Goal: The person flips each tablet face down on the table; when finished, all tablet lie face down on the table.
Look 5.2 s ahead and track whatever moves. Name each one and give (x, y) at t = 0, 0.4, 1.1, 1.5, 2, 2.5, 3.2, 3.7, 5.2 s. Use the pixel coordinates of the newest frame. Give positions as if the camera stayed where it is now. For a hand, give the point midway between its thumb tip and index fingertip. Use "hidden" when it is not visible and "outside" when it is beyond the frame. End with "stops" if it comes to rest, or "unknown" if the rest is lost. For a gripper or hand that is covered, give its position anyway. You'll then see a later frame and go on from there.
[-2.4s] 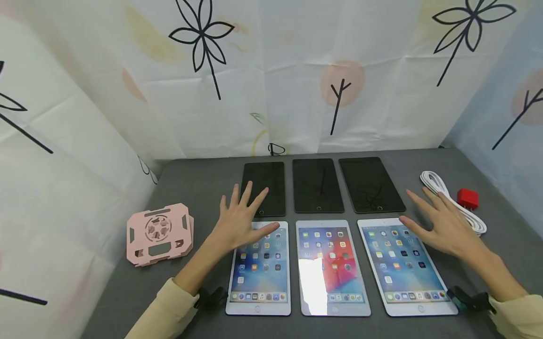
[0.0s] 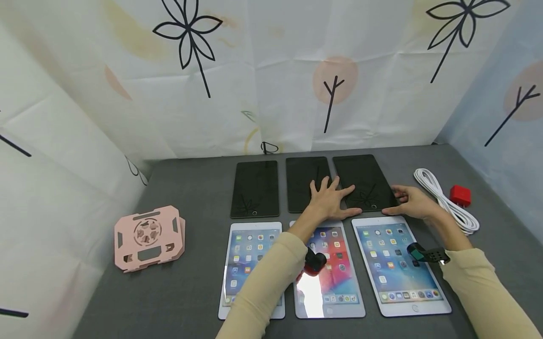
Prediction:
space gray tablet with black screen: (365, 182) (365, 181) (372, 174) (380, 172) (380, 169) (378, 170) (365, 171) (357, 169) (364, 182)
left hand: (358, 197) (359, 198) (364, 195) (376, 195) (381, 193) (382, 167) (371, 168) (362, 170) (351, 192)
right hand: (390, 199) (390, 198) (391, 185) (396, 182) (396, 178) (390, 179) (370, 199) (369, 200) (384, 198)

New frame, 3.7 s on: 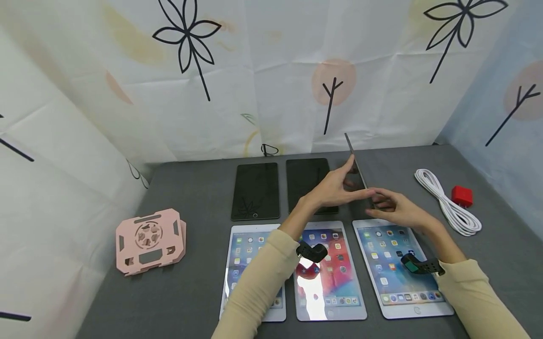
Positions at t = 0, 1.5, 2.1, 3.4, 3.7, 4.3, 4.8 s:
space gray tablet with black screen: (357, 170) (366, 182) (366, 182) (367, 181) (366, 181) (365, 176) (365, 176)
left hand: (362, 171) (351, 193) (352, 197) (352, 197) (353, 196) (309, 184) (291, 189)
right hand: (369, 201) (385, 199) (386, 198) (386, 198) (383, 198) (358, 195) (340, 195)

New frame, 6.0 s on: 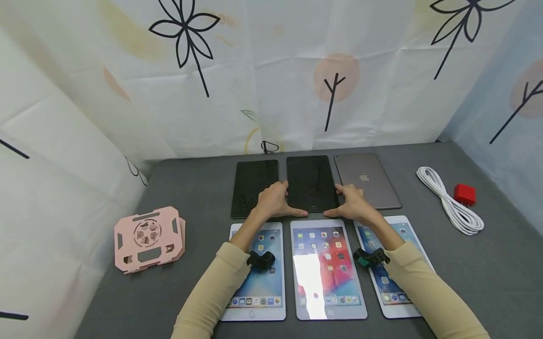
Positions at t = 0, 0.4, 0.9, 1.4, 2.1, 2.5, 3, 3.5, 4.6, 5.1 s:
space gray tablet with black screen: (311, 184) (311, 183) (311, 178) (315, 178) (342, 174) (347, 172) (341, 170) (335, 169) (320, 166) (317, 169)
left hand: (296, 199) (295, 197) (295, 196) (298, 192) (328, 196) (334, 197) (332, 196) (325, 190) (320, 170) (313, 169)
right hand: (330, 200) (329, 199) (326, 187) (330, 185) (355, 177) (359, 177) (349, 176) (340, 176) (322, 192) (321, 196)

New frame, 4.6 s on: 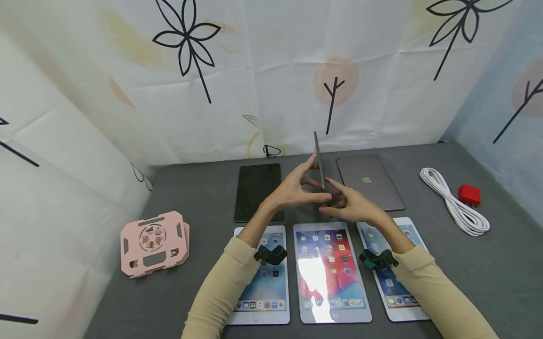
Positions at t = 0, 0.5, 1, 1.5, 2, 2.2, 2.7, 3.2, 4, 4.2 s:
space gray tablet with black screen: (321, 169) (318, 171) (313, 178) (311, 184) stops
left hand: (321, 172) (314, 172) (301, 181) (297, 192) (297, 201) (296, 201) (295, 199) (296, 205) (285, 198) (274, 199)

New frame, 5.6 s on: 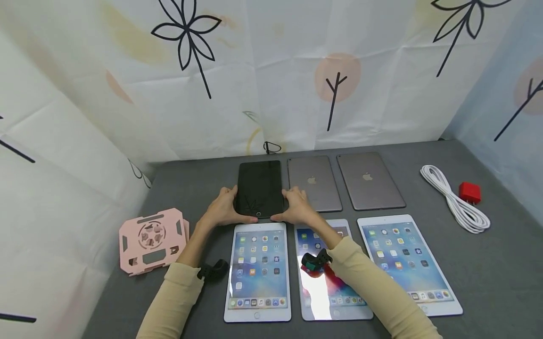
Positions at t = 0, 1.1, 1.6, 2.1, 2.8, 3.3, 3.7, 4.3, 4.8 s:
space gray tablet with black screen: (260, 188) (266, 183) (282, 180) (287, 176) (278, 174) (268, 174) (265, 176) (263, 180) (263, 183)
left hand: (243, 202) (252, 201) (269, 199) (279, 198) (268, 175) (260, 176) (252, 180) (243, 186) (245, 195)
right hand: (275, 205) (281, 191) (293, 187) (294, 182) (275, 185) (272, 205) (273, 207) (278, 205) (280, 203)

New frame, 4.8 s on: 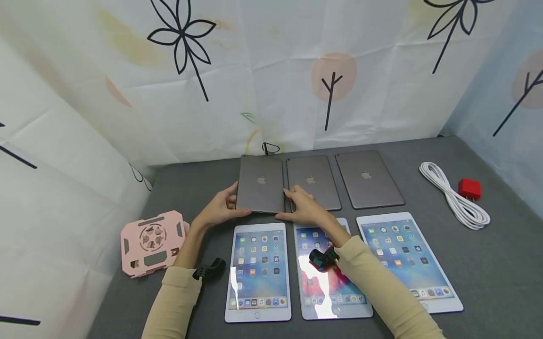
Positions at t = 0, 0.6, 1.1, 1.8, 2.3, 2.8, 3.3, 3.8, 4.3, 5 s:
left hand: (244, 196) (243, 201) (244, 205) (249, 204) (285, 214) (319, 215) (346, 221) (368, 229) (370, 232) (375, 232)
right hand: (279, 203) (280, 203) (279, 205) (281, 206) (322, 205) (378, 208) (400, 216) (404, 221) (405, 222) (409, 218)

